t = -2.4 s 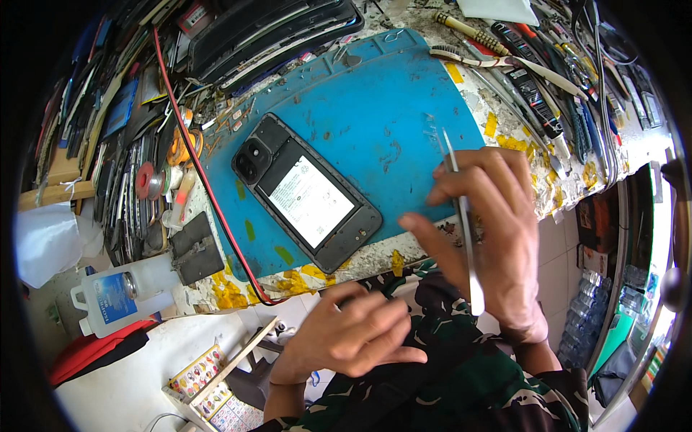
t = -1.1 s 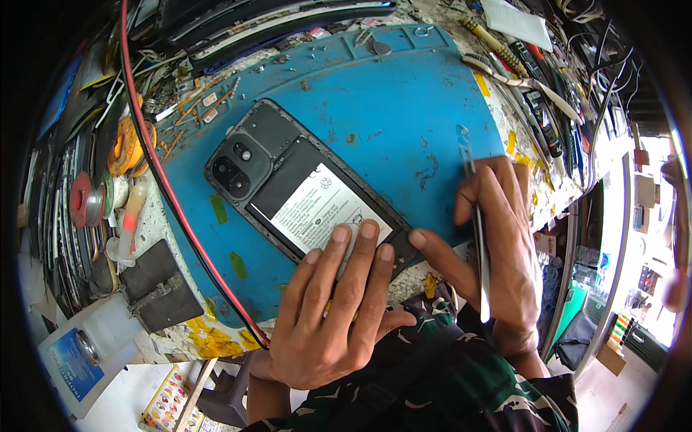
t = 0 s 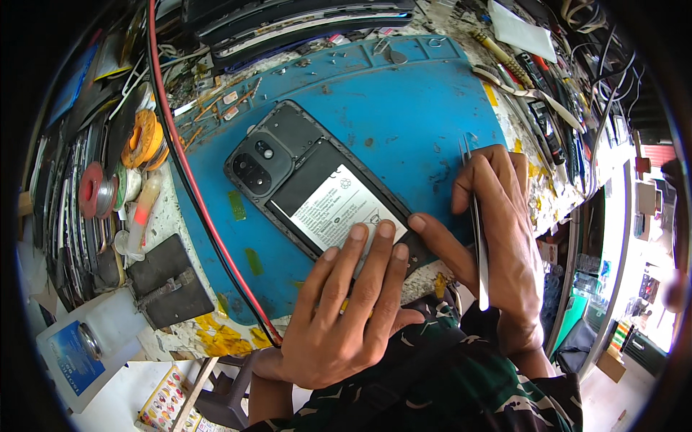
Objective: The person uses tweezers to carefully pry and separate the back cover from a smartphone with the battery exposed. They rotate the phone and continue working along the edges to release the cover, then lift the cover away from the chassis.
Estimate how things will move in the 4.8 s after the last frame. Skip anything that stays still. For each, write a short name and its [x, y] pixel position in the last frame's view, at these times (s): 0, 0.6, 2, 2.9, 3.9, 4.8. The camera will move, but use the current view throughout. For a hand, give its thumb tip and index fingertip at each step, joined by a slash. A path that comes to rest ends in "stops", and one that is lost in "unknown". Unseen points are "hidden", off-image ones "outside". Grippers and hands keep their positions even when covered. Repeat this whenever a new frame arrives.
metal tweezers: [478, 221] [440, 185] [520, 250] [482, 218] [448, 198] [441, 188]
right hand: [413, 208]/[455, 190] [399, 192]/[439, 171] [450, 261]/[506, 243] [416, 203]/[467, 194] [399, 196]/[445, 181] [381, 176]/[431, 165]

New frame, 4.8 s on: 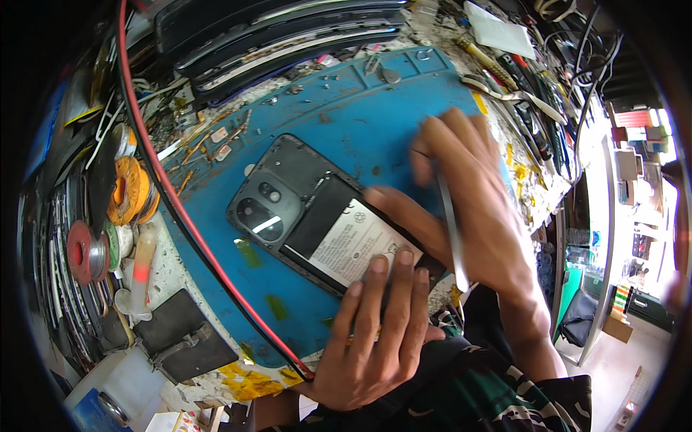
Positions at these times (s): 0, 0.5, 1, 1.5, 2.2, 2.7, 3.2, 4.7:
metal tweezers: [447, 205] [406, 185] [404, 164] [438, 204] [557, 254] [566, 260] [524, 333] [526, 253]
left hand: [447, 329]/[412, 273] [449, 326]/[410, 269] [438, 321]/[411, 265] [439, 325]/[404, 267] [451, 320]/[353, 244] [490, 371]/[494, 310] [450, 354]/[459, 353] [441, 365]/[409, 346]
right hand: [385, 199]/[434, 184] [368, 184]/[413, 171] [358, 175]/[407, 155] [387, 207]/[433, 183] [557, 283]/[533, 252] [579, 292]/[552, 268] [513, 375]/[497, 351] [503, 275]/[512, 235]

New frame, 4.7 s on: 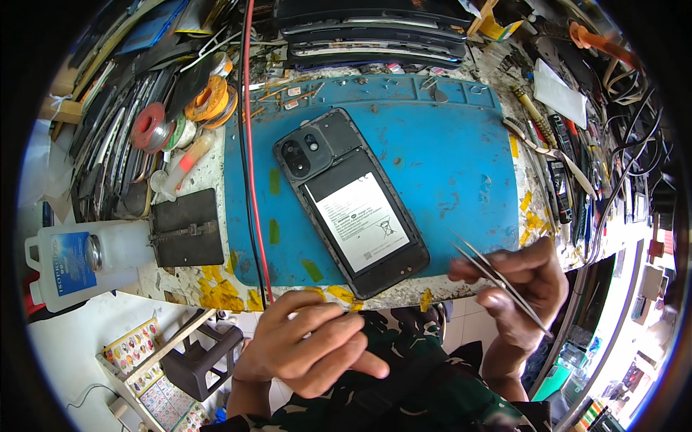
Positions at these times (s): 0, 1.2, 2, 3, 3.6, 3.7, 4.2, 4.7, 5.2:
metal tweezers: [505, 286] [447, 263] [445, 258] [434, 242] [433, 243] [434, 242] [432, 235] [427, 229] [424, 227]
left hand: [388, 364]/[366, 327] [428, 329]/[396, 243] [429, 318]/[397, 242] [430, 328]/[396, 242] [432, 325]/[395, 238] stops
right hand: [475, 295]/[499, 266] [423, 250]/[442, 251] [420, 236]/[441, 241] [416, 223]/[435, 230] [411, 222]/[430, 224] [410, 219]/[428, 221] [403, 214]/[422, 213] [405, 211]/[419, 210] [403, 209]/[414, 205]

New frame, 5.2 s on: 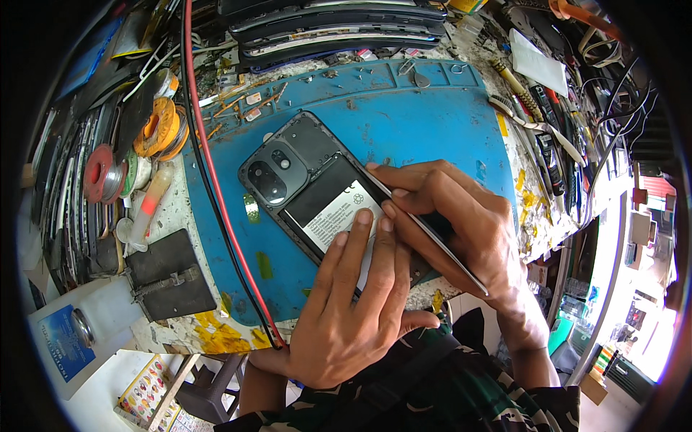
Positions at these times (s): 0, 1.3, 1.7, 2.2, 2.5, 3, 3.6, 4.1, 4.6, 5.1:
black smartphone with exposed battery: [335, 204] [335, 204] [335, 204] [335, 204] [330, 214] [347, 220] [352, 254] [370, 277] [365, 298] [369, 286]
metal tweezers: [426, 229] [432, 228] [422, 244] [410, 264] [403, 274] [438, 259] [510, 265] [513, 252] [518, 264] [510, 249]
left hand: [444, 319]/[390, 239] [432, 325]/[390, 245] [424, 319]/[399, 253] [414, 335]/[353, 267] [350, 401]/[260, 282] [322, 366]/[216, 264] [391, 272]/[350, 185] [397, 292]/[332, 217] [400, 320]/[323, 236] [400, 317]/[354, 239]
right hand: [399, 213]/[412, 207] [398, 216]/[395, 194] [675, 257]/[664, 212] unknown

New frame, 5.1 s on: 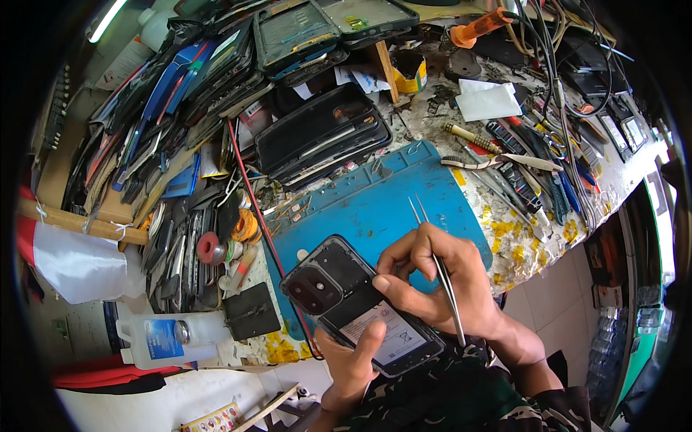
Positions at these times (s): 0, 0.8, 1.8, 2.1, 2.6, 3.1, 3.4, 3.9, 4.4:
black smartphone with exposed battery: [363, 309] [333, 318] [334, 308] [345, 315] [344, 318] [343, 312] [336, 311] [351, 313] [345, 314]
metal tweezers: [441, 270] [441, 296] [428, 280] [434, 277] [436, 283] [442, 284] [438, 288] [446, 279] [438, 281]
left hand: [370, 322]/[353, 281] [340, 325]/[336, 284] [335, 309]/[323, 271] [351, 315]/[335, 279] [361, 324]/[327, 286] [352, 313]/[329, 276] [349, 317]/[320, 280] [363, 319]/[325, 280] [353, 315]/[320, 276]
right hand: [377, 286]/[427, 276] [381, 321]/[436, 308] [375, 302]/[419, 287] [376, 303]/[425, 289] [369, 303]/[426, 293] [387, 310]/[434, 292] [374, 306]/[429, 292] [383, 296]/[432, 290] [380, 305]/[427, 293]

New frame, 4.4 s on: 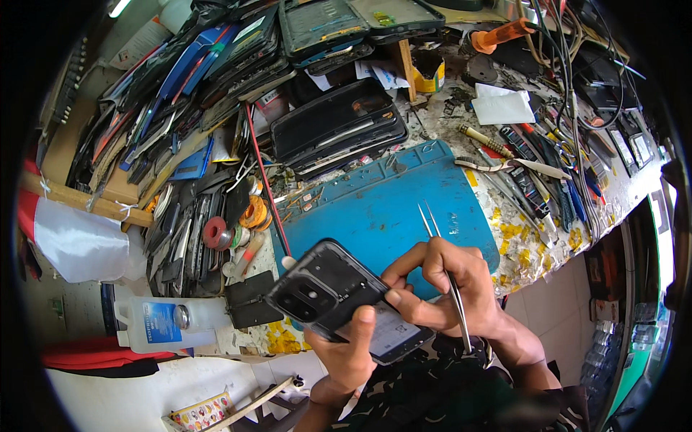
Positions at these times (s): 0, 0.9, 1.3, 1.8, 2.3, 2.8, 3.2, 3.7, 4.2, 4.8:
black smartphone with exposed battery: [354, 306] [355, 310] [340, 320] [312, 304] [372, 259] [369, 258] [373, 258] stops
metal tweezers: [449, 276] [464, 278] [492, 279] [502, 286] [537, 311] [514, 315] [490, 315] [474, 353] [506, 317] [481, 254]
left hand: [361, 307]/[328, 267] [377, 317]/[340, 269] [338, 325]/[346, 282] [324, 305]/[321, 282] [390, 278]/[389, 246] [384, 276]/[387, 232] [395, 278]/[393, 210] [408, 357]/[414, 337] [374, 370]/[373, 359] [355, 317]/[350, 306]
right hand: [389, 298]/[438, 288] [399, 308]/[450, 287] [474, 338]/[487, 286] [487, 278]/[462, 265] [576, 300]/[525, 308] [489, 325]/[509, 304] [471, 327]/[487, 309] [448, 367]/[463, 348] [528, 348]/[510, 305] [467, 270]/[473, 256]

